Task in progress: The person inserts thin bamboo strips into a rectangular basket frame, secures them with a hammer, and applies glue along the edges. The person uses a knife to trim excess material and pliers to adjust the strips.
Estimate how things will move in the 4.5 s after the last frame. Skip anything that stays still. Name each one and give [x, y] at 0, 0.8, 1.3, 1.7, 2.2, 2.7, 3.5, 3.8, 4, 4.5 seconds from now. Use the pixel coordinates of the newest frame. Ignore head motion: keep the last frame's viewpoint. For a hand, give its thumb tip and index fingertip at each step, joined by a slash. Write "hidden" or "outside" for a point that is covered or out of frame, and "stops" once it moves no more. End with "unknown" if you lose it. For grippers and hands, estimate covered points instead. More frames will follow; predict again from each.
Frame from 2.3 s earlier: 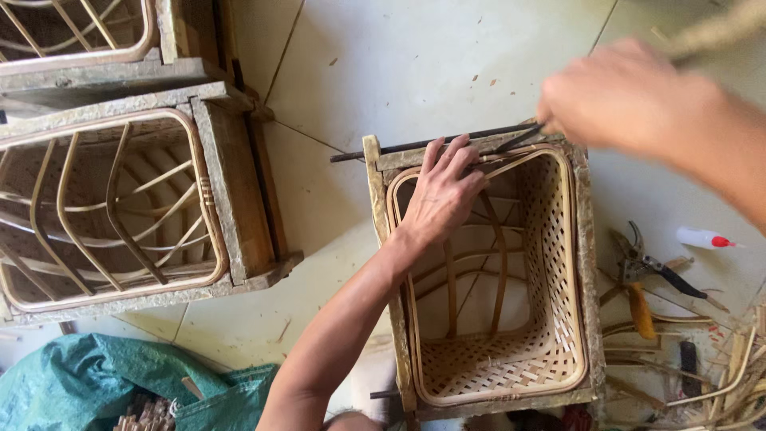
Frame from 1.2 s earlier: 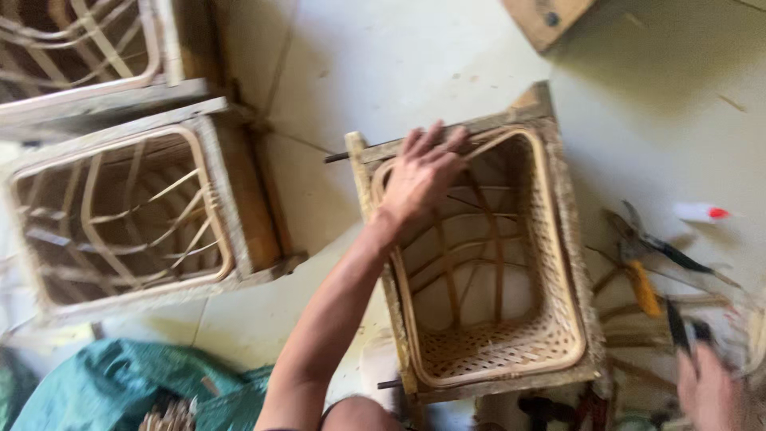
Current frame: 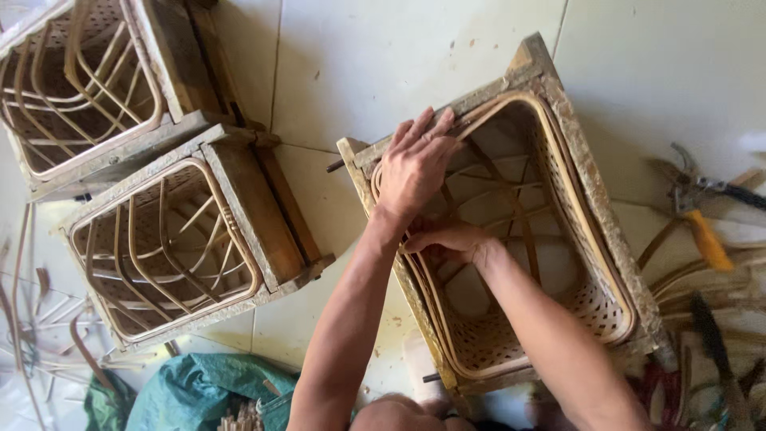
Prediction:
woven basket in wooden frame: [503, 233] [503, 233] [503, 233] [483, 237] [491, 231] [515, 254] [479, 221] stops
thin bamboo strip: hidden hidden hidden hidden hidden hidden [592, 230] [585, 226] [572, 217] [555, 224]
left hand: [455, 144]/[448, 141] [454, 147]/[449, 117] [457, 138]/[444, 107] [467, 140]/[459, 133] [441, 134]/[442, 122] [468, 156]/[458, 138] [445, 130]/[440, 111] unknown
right hand: [410, 247]/[402, 237] [575, 194]/[538, 178] [574, 201]/[539, 183] [358, 179]/[368, 176] outside [629, 242]/[616, 261] [545, 123]/[543, 148] [534, 119]/[525, 134] [494, 127]/[488, 108] [466, 148]/[459, 127]

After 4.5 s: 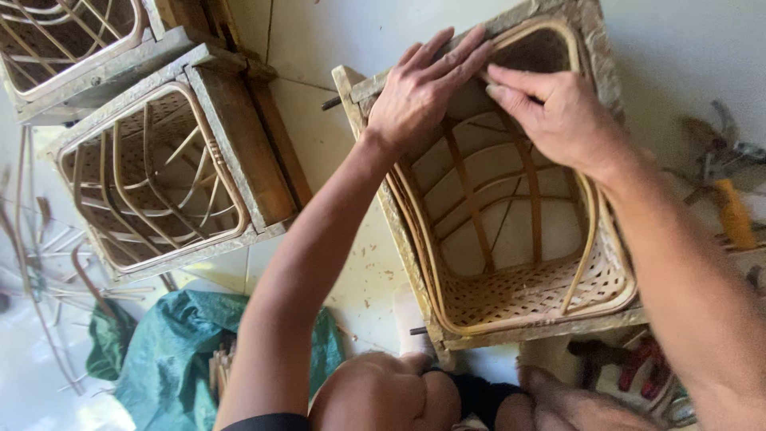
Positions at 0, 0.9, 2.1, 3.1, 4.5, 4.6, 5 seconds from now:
woven basket in wooden frame: [497, 186] [526, 225] [525, 239] [530, 229] [492, 237] [496, 236] [486, 236]
hammer: [592, 362] [592, 362] [653, 408] [433, 285] [485, 149] [485, 156] [412, 307]
thin bamboo strip: [590, 192] [538, 144] stops
left hand: [442, 85]/[485, 41] [410, 138]/[378, 133] [384, 240]/[354, 234] [388, 240]/[361, 221] [399, 221]/[372, 209] [405, 223]/[373, 204] [331, 192]/[355, 184]
right hand: [493, 99]/[486, 73] [605, 336]/[627, 350] [593, 352]/[599, 344] [435, 245]/[404, 262] [431, 138]/[439, 142] [427, 142]/[438, 147] [395, 321]/[379, 280]

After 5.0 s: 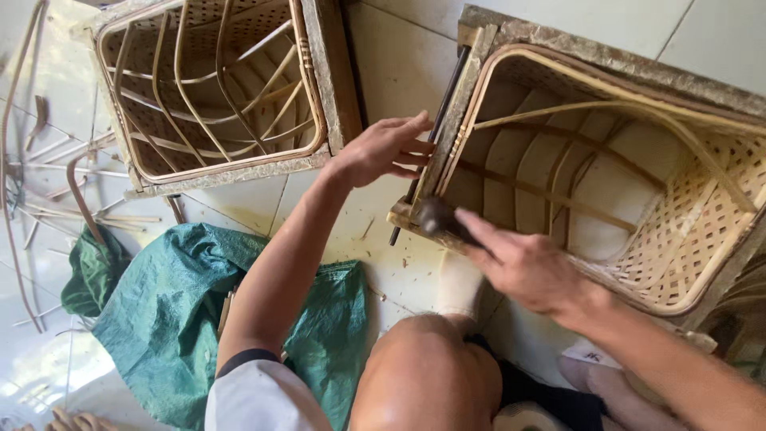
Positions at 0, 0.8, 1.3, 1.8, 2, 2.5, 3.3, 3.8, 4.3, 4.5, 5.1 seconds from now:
woven basket in wooden frame: [604, 174] [605, 195] [616, 194] [609, 195] [601, 195] [585, 191] [571, 197] [579, 188] [573, 193] [559, 191] [591, 186]
hammer: [479, 243] outside [719, 364] [649, 402] [643, 381] [719, 330] [633, 397] [632, 388] stops
orange and black pruning shears: hidden outside outside outside outside outside outside outside outside outside [752, 197]
left hand: [414, 112]/[424, 119] [540, 294]/[577, 260] [542, 302]/[571, 268] [544, 304]/[572, 278] [541, 300]/[566, 275] [536, 294]/[558, 268] [709, 161]/[697, 97] [699, 168]/[682, 100] [662, 149]/[648, 98] [640, 155]/[631, 92] [623, 149]/[666, 56]
right hand: [468, 248]/[461, 204] outside [745, 369]/[733, 372] outside/[673, 410] outside/[655, 400] [755, 327]/[747, 327] [661, 394]/[664, 373] outside/[692, 413] outside outside [718, 298]/[711, 297]

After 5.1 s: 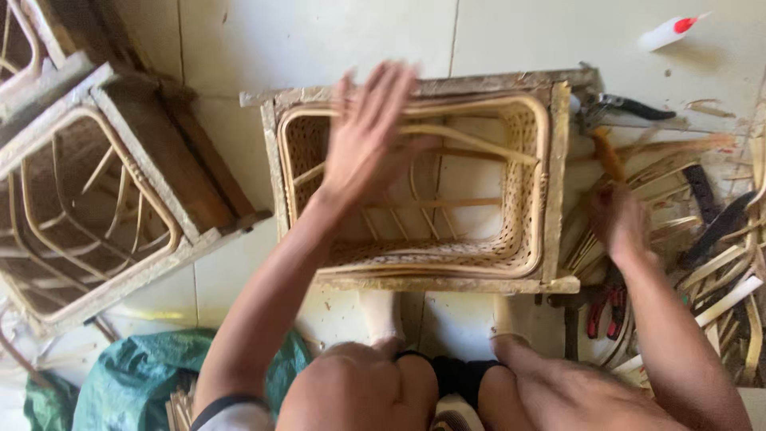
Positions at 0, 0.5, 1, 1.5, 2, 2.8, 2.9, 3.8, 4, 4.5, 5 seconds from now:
woven basket in wooden frame: [413, 186] [440, 186] [420, 180] [410, 184] [400, 180] [400, 180] [400, 180] [410, 188] [423, 182] stops
thin bamboo strip: hidden hidden [749, 234] [580, 189] [414, 145] [430, 176] [428, 178] [408, 185] stops
thin bamboo strip: hidden hidden hidden hidden hidden hidden hidden [700, 137] [749, 78] [392, 156] [368, 203]
left hand: [427, 142]/[401, 66] [321, 226]/[281, 205] [317, 217]/[283, 198] [312, 226]/[277, 204] [298, 225]/[266, 210] [299, 232]/[288, 203] [302, 234]/[293, 204] [311, 234]/[293, 226] [393, 278]/[371, 229] [349, 267]/[328, 240] [299, 252]/[268, 240]
right hand: [614, 210]/[610, 211] [616, 201]/[621, 194] [572, 299]/[572, 267] [409, 112]/[394, 104] [324, 172]/[306, 155] [341, 207]/[328, 200] [339, 211]/[327, 201] [642, 135]/[643, 130] [580, 249]/[582, 231] [370, 187]/[344, 162] [331, 230]/[303, 215]

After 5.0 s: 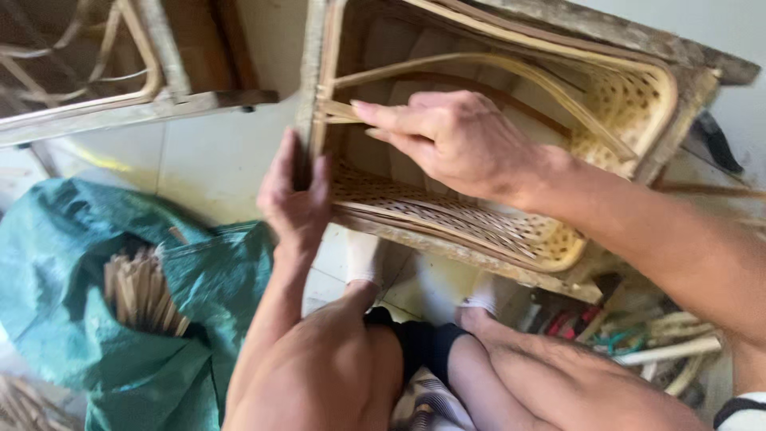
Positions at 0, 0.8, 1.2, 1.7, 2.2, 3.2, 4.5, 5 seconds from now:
woven basket in wooden frame: [491, 126] [491, 126] [494, 135] [505, 150] [495, 162] [539, 142] [506, 145] [511, 176]
dark-bladed knife: [757, 300] [757, 300] [757, 300] [757, 300] hidden hidden [732, 309] [710, 247]
thin bamboo strip: [491, 59] [491, 59] [491, 59] [562, 93] [541, 97] stops
thin bamboo strip: [431, 129] [445, 142] [447, 141] [491, 167] stops
left hand: [324, 157]/[293, 129] [333, 160]/[338, 133] [340, 159]/[294, 111] [520, 78]/outside [530, 31]/[535, 20] [513, 60]/[532, 31] [489, 42]/outside [488, 29]/outside
right hand: [388, 146]/[361, 114] [379, 157]/[357, 142] [396, 150]/[408, 89] [608, 156]/[605, 136] [616, 56]/[590, 71] [734, 243]/[744, 238] [674, 323]/[689, 332] [647, 283]/[675, 277]

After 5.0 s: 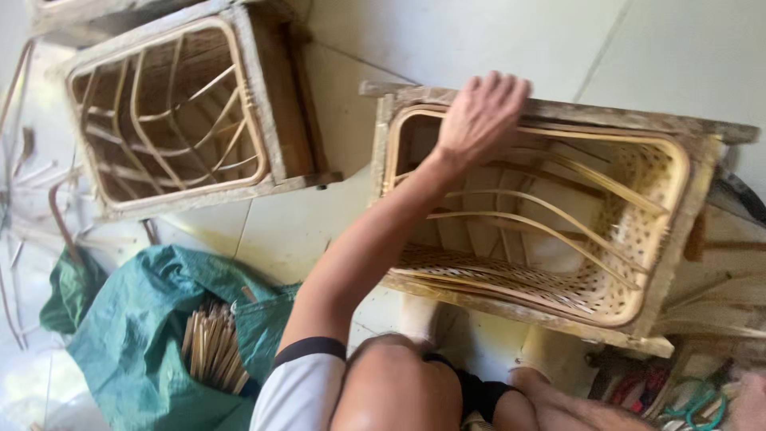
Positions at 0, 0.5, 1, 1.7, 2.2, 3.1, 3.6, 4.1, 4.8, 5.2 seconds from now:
woven basket in wooden frame: [533, 218] [527, 191] stops
dark-bladed knife: [753, 289] [697, 206] [625, 97] outside [675, 359] stops
thin bamboo strip: hidden hidden hidden hidden hidden [666, 264] [654, 244] [643, 239] [674, 222] [674, 222]
left hand: [503, 101]/[515, 76] [509, 103]/[523, 79] [509, 108]/[525, 78] [517, 105]/[530, 82] [569, 130]/[537, 93] [604, 132]/[576, 87] [604, 122]/[573, 81] [603, 129]/[571, 86] [515, 287]/[552, 235] [466, 285]/[499, 261]
right hand: [699, 328]/[730, 322] [728, 218]/[717, 181] [658, 101]/[681, 94] outside [713, 376]/[746, 376] [735, 177]/[747, 154] [674, 156]/[680, 133] [637, 158]/[649, 138] outside [677, 345]/[683, 329]

